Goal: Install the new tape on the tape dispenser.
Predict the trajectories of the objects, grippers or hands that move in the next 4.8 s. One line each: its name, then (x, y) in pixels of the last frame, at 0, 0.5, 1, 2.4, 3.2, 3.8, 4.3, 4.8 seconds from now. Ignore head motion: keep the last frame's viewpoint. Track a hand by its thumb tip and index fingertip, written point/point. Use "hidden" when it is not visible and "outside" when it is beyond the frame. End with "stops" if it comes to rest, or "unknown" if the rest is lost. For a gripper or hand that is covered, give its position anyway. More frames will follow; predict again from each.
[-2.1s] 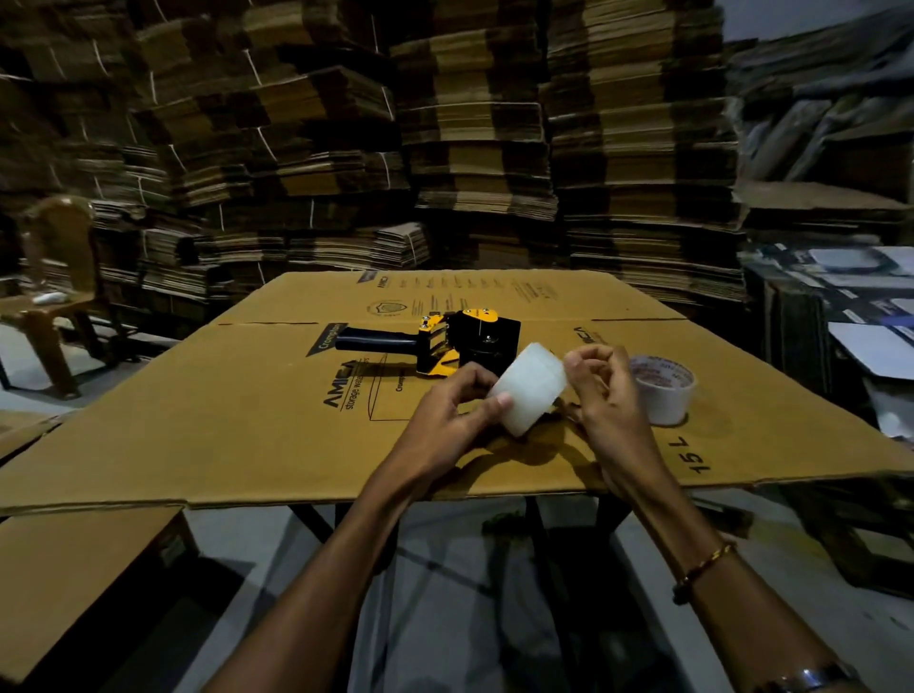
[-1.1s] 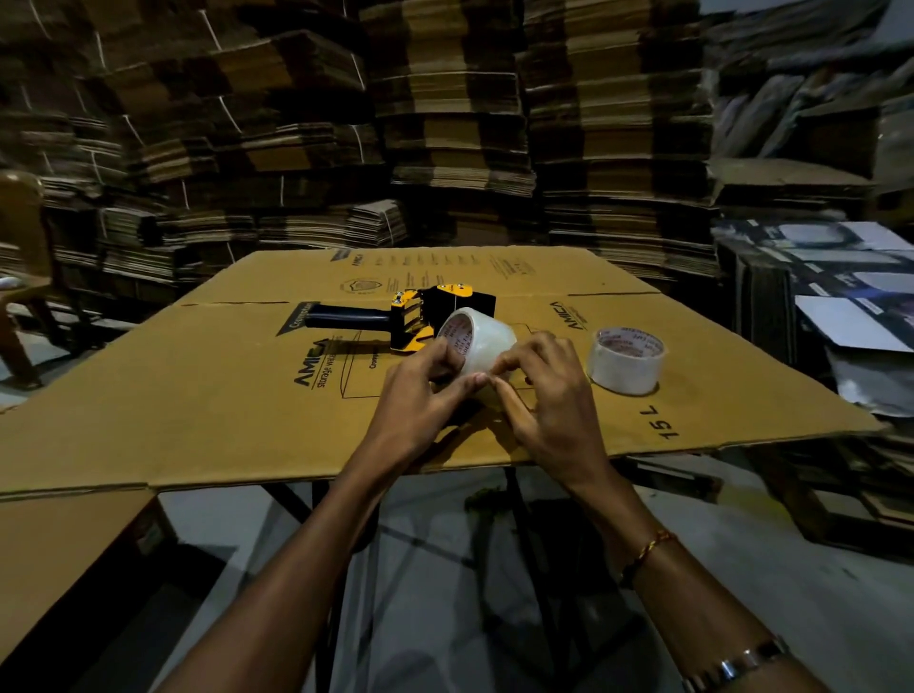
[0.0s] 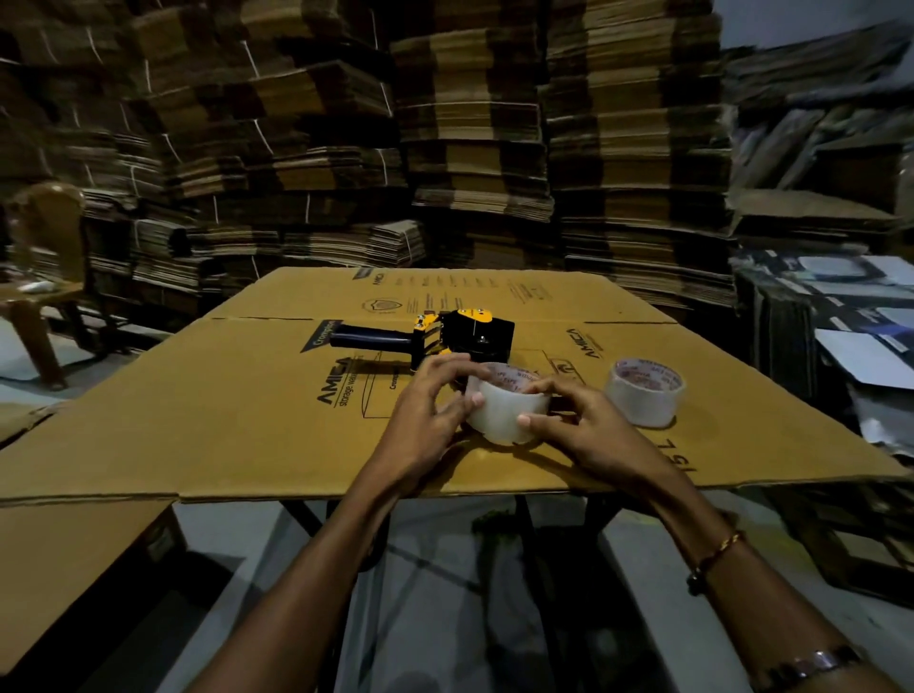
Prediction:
clear tape roll: (507, 403) (513, 402) (531, 404) (497, 301) (478, 323) (483, 339) stops
left hand: (478, 392)/(488, 377) (488, 413)/(475, 403) (478, 403)/(479, 408) (415, 321)/(418, 320) (453, 315)/(463, 328) (454, 322)/(463, 330) (449, 323)/(459, 333) (449, 325)/(458, 338)
right hand: (522, 418)/(518, 392) (515, 419)/(529, 395) (543, 409)/(554, 403) (504, 328)/(524, 304) (503, 295)/(512, 300) (514, 325)/(498, 339) (508, 326)/(498, 338) (504, 319)/(501, 331)

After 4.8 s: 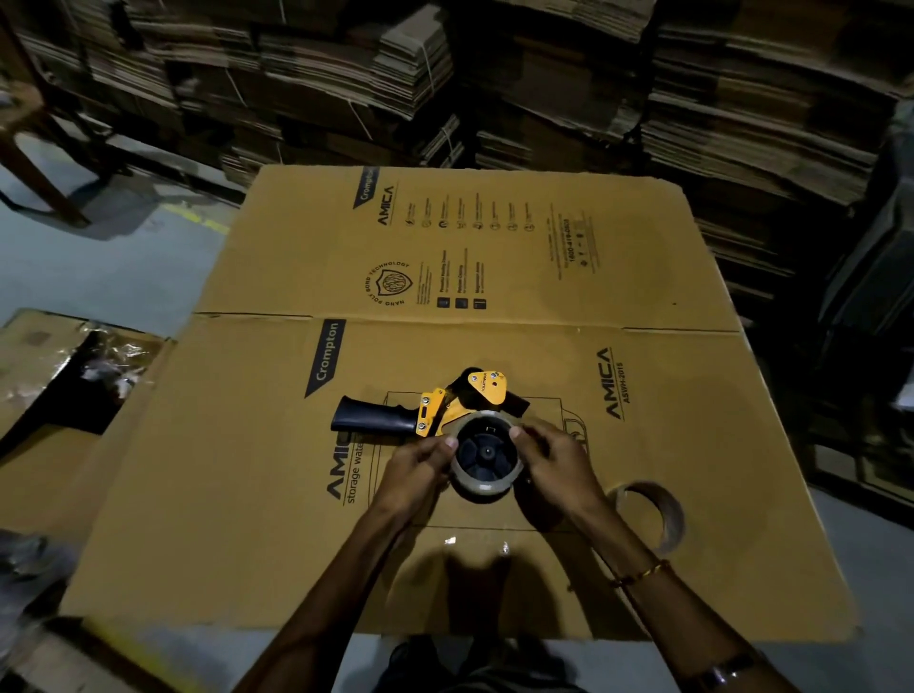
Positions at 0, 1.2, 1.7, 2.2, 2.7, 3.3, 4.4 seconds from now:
clear tape roll: (486, 453) (483, 459) (485, 457) (485, 462) (484, 462) (494, 454) (494, 433)
yellow and black tape dispenser: (444, 412) (444, 412) (444, 412) (444, 412) (445, 421) (437, 454) (453, 463)
left hand: (451, 441)/(462, 439) (456, 442)/(464, 443) (459, 443)/(467, 453) (459, 448)/(462, 447) (415, 415)/(421, 380) (427, 519)/(416, 482) (412, 452)/(437, 415)
right hand: (513, 428)/(511, 417) (512, 436)/(500, 429) (486, 458)/(495, 420) (477, 506)/(506, 429) (482, 499)/(498, 428) (484, 492)/(512, 454) (427, 503)/(428, 488)

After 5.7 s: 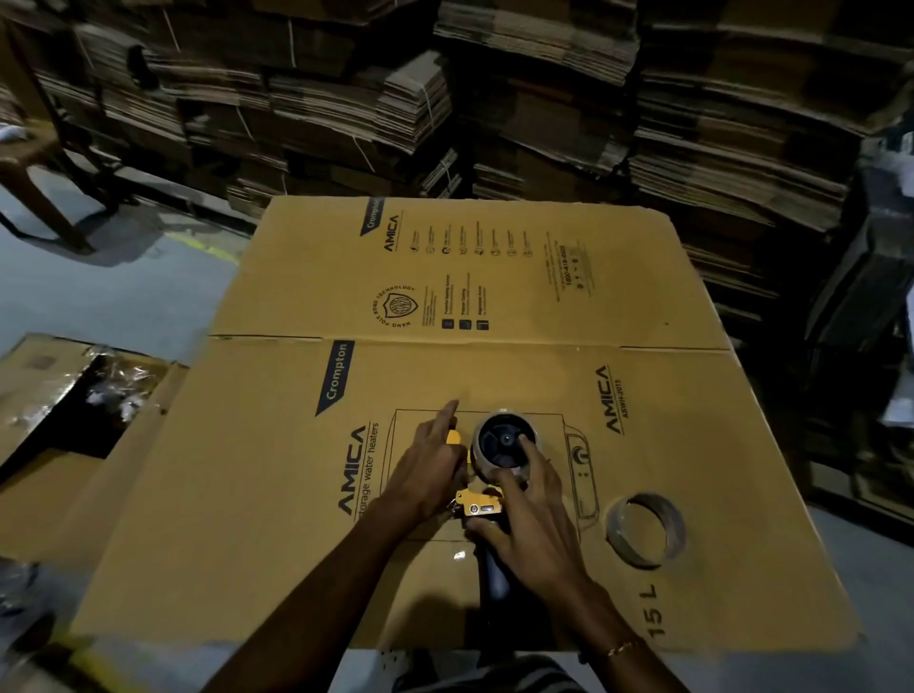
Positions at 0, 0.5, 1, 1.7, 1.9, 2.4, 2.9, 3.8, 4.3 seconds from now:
clear tape roll: (504, 446) (504, 446) (504, 446) (505, 446) (509, 449) (511, 449) (506, 447) (499, 445) (497, 419)
yellow and black tape dispenser: (477, 490) (475, 490) (476, 491) (477, 490) (479, 491) (483, 493) (480, 493) (472, 491) (484, 473)
left hand: (469, 470)/(458, 475) (456, 483)/(454, 471) (465, 481)/(465, 441) (461, 482)/(457, 484) (464, 494)/(457, 493) (480, 489)/(473, 483) (471, 484)/(471, 485) (443, 502)/(444, 502) (456, 481)/(460, 481)
right hand: (467, 517)/(487, 470) (474, 513)/(490, 492) (475, 512)/(491, 492) (474, 514)/(494, 493) (480, 517)/(498, 497) (482, 517)/(497, 485) (480, 516)/(495, 494) (476, 517)/(498, 499) (505, 493)/(519, 468)

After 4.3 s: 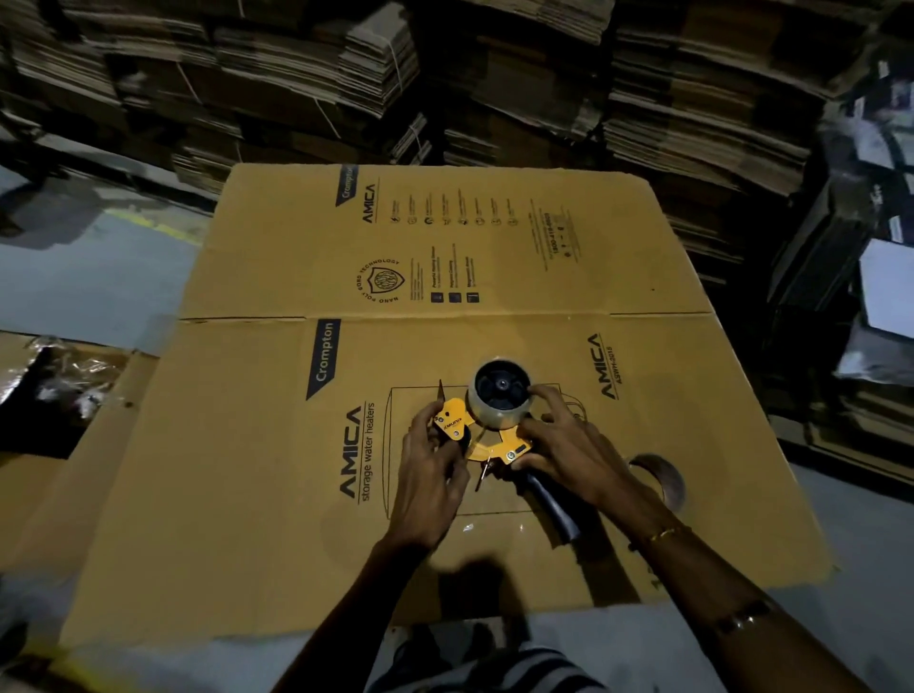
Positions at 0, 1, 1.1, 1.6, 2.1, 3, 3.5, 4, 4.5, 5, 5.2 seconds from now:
yellow and black tape dispenser: (490, 446) (496, 447) (493, 448) (490, 450) (486, 447) (482, 444) (483, 443) (495, 443) (514, 435) stops
left hand: (463, 456)/(467, 456) (437, 495)/(429, 501) (434, 479)/(425, 484) (424, 478)/(413, 484) (420, 481)/(419, 486) (421, 453)/(422, 455) (420, 452)/(423, 453) (438, 472)/(438, 475) (460, 474)/(461, 480) (458, 461)/(460, 465) (454, 451)/(452, 460)
right hand: (512, 464)/(524, 439) (522, 463)/(526, 434) (520, 465)/(523, 435) (518, 462)/(517, 428) (492, 484)/(489, 438) (485, 480)/(489, 440) (476, 457)/(491, 443) (518, 458)/(521, 412) (542, 450)/(536, 407) (545, 458)/(553, 392) (541, 462)/(547, 415)

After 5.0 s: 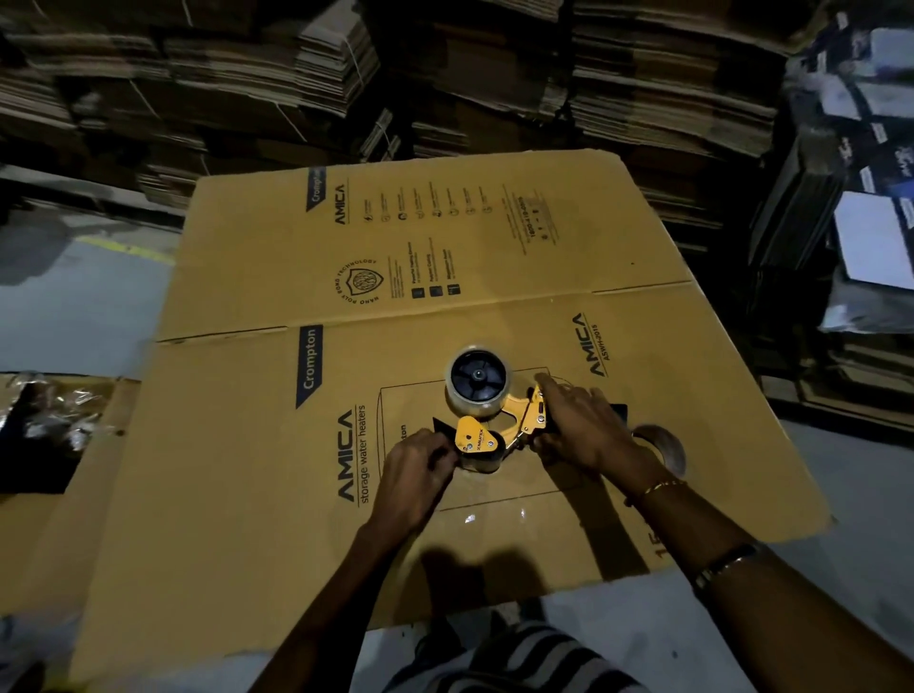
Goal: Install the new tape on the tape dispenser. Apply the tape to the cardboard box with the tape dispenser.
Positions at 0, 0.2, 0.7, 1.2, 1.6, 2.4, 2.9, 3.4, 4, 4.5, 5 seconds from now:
clear tape roll: (477, 380) (478, 382) (482, 389) (487, 398) (501, 420) (542, 542) (508, 554) (509, 575) (517, 603) (518, 630) (514, 622)
yellow and black tape dispenser: (511, 423) (510, 424) (504, 435) (497, 450) (499, 490) (542, 615) (508, 622) (499, 629) (497, 639) (491, 638) (488, 641)
left hand: (451, 454)/(453, 457) (447, 445)/(446, 454) (419, 455)/(432, 453) (434, 457)/(444, 458) (441, 478)/(447, 481) (456, 545)/(479, 528) (448, 525)/(463, 525) (454, 530)/(468, 534) (439, 585)/(472, 538) (438, 598)/(472, 538) (438, 632)/(480, 551)
right hand: (538, 441)/(539, 375) (534, 445)/(536, 398) (532, 465)/(525, 417) (529, 477)/(521, 437) (541, 523)/(532, 474) (584, 675)/(573, 634) outside/(499, 666) outside/(499, 661) outside/(506, 668) (495, 686)/(512, 681) (504, 680)/(516, 663)

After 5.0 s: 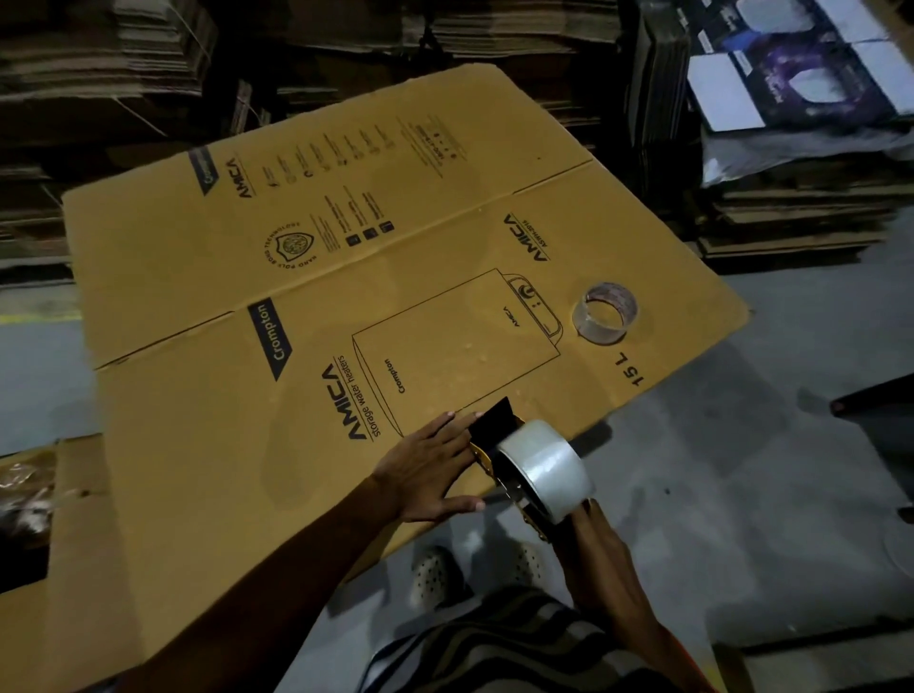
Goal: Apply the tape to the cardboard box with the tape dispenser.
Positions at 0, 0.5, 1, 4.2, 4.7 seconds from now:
clear tape roll: (544, 470) (522, 441) (508, 425) hidden (625, 451)
yellow and black tape dispenser: (528, 493) (526, 482) (522, 470) hidden (609, 497)
left hand: (485, 505)/(496, 432) (476, 477)/(480, 426) (472, 474)/(475, 425) (509, 454)/(499, 404) (523, 405)/(536, 397)
right hand: (552, 513)/(556, 501) (546, 528)/(539, 484) (548, 537)/(540, 472) unknown

